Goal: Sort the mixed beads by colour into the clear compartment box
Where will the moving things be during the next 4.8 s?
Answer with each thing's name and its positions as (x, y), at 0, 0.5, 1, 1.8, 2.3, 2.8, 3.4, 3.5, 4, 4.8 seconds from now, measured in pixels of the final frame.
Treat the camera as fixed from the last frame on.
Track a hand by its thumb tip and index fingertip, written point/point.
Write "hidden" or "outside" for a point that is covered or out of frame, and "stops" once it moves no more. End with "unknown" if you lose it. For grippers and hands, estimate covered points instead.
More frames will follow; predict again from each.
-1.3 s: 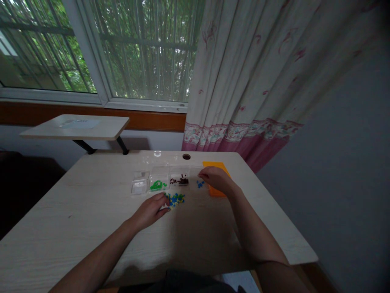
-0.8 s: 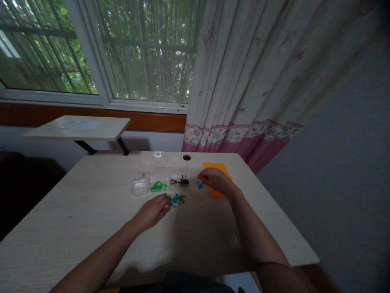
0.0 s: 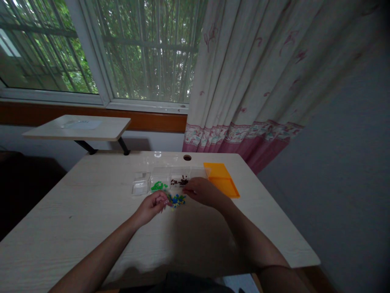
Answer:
small blue bead: hidden (167, 203) (168, 205) (169, 204) (178, 193) (202, 171) hidden hidden hidden hidden
left hand: (168, 201)/(166, 202) (168, 202)/(167, 197) (169, 207)/(173, 199) (168, 204)/(172, 197) (167, 200)/(171, 195) (164, 195)/(166, 194) (166, 202)/(169, 199) (168, 205)/(170, 201) (170, 208)/(173, 205) (168, 200)/(169, 201)
right hand: (185, 192)/(185, 194) (173, 206)/(171, 205) (171, 210)/(172, 208) (173, 208)/(171, 205) (180, 195)/(180, 194) (204, 172)/(204, 173) (202, 174)/(200, 175) (202, 174)/(200, 175) (202, 175)/(199, 177) (196, 178)/(195, 180)

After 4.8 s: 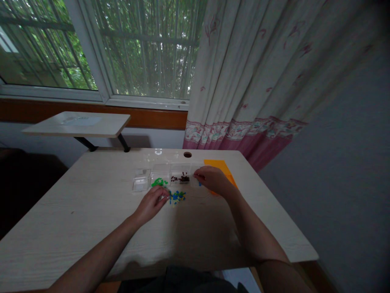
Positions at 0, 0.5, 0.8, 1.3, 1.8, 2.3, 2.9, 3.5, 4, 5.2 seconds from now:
small blue bead: hidden (167, 193) (168, 195) (170, 195) (184, 179) (205, 171) hidden hidden hidden hidden
left hand: (168, 197)/(169, 197) (165, 192)/(165, 195) (167, 195)/(166, 197) (168, 196)/(166, 200) (167, 194)/(167, 197) (168, 195)/(167, 198) (167, 195)/(166, 200) (170, 205)/(171, 201) (171, 204)/(171, 201) (170, 197)/(167, 202)
right hand: (196, 175)/(195, 177) (177, 198)/(172, 193) (174, 200)/(167, 193) (174, 199)/(173, 198) (187, 180)/(185, 179) (206, 170)/(206, 171) (209, 170)/(210, 173) (206, 170)/(208, 173) (204, 171)/(207, 175) (176, 205)/(172, 202)

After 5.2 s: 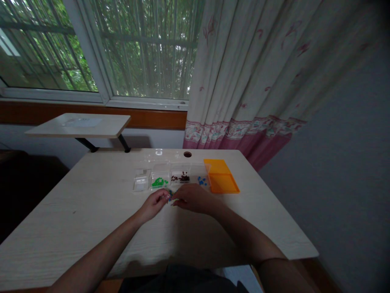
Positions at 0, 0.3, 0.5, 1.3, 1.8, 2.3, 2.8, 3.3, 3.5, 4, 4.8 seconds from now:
small blue bead: (169, 198) (170, 198) (171, 198) (170, 198) (192, 176) (205, 169) hidden hidden hidden hidden hidden
left hand: (170, 196)/(167, 202) (170, 196)/(168, 201) (170, 197)/(169, 202) (170, 197)/(168, 203) (170, 196)/(169, 202) (170, 197)/(169, 203) (167, 194)/(166, 198) (173, 203)/(171, 195) (170, 200)/(170, 194) (171, 200)/(169, 195) (169, 195)/(168, 197)
right hand: (176, 204)/(173, 201) (174, 201)/(174, 199) (174, 201)/(175, 201) (177, 200)/(175, 201) (196, 176)/(195, 177) (208, 169)/(209, 172) (206, 169)/(207, 173) (205, 170)/(205, 173) (204, 171)/(204, 174) (204, 172)/(203, 173) (197, 178)/(197, 179)

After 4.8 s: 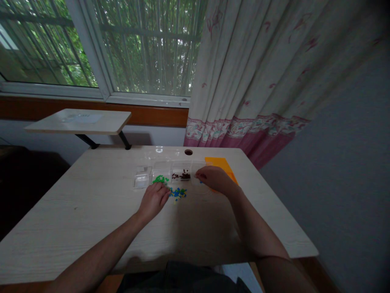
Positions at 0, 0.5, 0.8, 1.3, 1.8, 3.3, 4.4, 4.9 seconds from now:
small blue bead: hidden (167, 190) (170, 193) (179, 187) (203, 171) hidden hidden hidden
left hand: (170, 193)/(169, 195) (167, 187)/(166, 194) (169, 190)/(168, 196) (164, 186)/(165, 195) (163, 187)/(164, 190) (170, 195)/(167, 193) (168, 188)/(168, 193) (169, 188)/(169, 192)
right hand: (198, 176)/(198, 177) (174, 196)/(175, 192) (174, 196)/(174, 195) (184, 187)/(182, 188) (205, 170)/(207, 173) (202, 171)/(203, 173) (174, 196)/(173, 192) (175, 193)/(173, 192)

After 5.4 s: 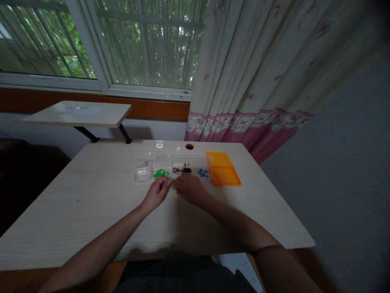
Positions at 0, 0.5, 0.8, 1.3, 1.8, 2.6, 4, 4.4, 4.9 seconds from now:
small blue bead: (171, 183) (197, 163) (204, 164) hidden hidden hidden hidden hidden hidden
left hand: (170, 181)/(169, 186) (167, 179)/(167, 183) (166, 178)/(167, 181) (170, 183)/(170, 182) (174, 192)/(173, 187) (174, 189)/(172, 188) (168, 181)/(169, 186) stops
right hand: (177, 187)/(176, 187) (200, 164)/(200, 165) (206, 164)/(206, 165) (207, 164)/(205, 164) (204, 165)/(204, 166) (205, 164)/(203, 166) (172, 187)/(173, 185) stops

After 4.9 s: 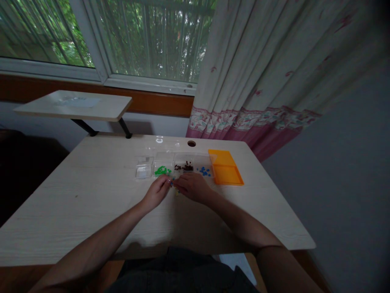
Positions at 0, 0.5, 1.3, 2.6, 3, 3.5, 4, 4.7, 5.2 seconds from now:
small blue bead: (172, 182) (173, 184) (201, 168) hidden hidden hidden hidden hidden hidden
left hand: (171, 180)/(170, 186) (171, 182)/(172, 189) (168, 180)/(168, 185) (172, 185)/(171, 180) (173, 185)/(172, 181) (172, 183)/(171, 183) (173, 181)/(171, 185) (174, 183)/(176, 177) (173, 182)/(175, 177)
right hand: (177, 186)/(175, 185) (179, 187)/(176, 188) (205, 167)/(205, 170) (200, 174)/(200, 175) (200, 174)/(200, 174) (199, 175)/(199, 176) (183, 185)/(179, 184) (177, 189)/(176, 190) (177, 188)/(174, 188)

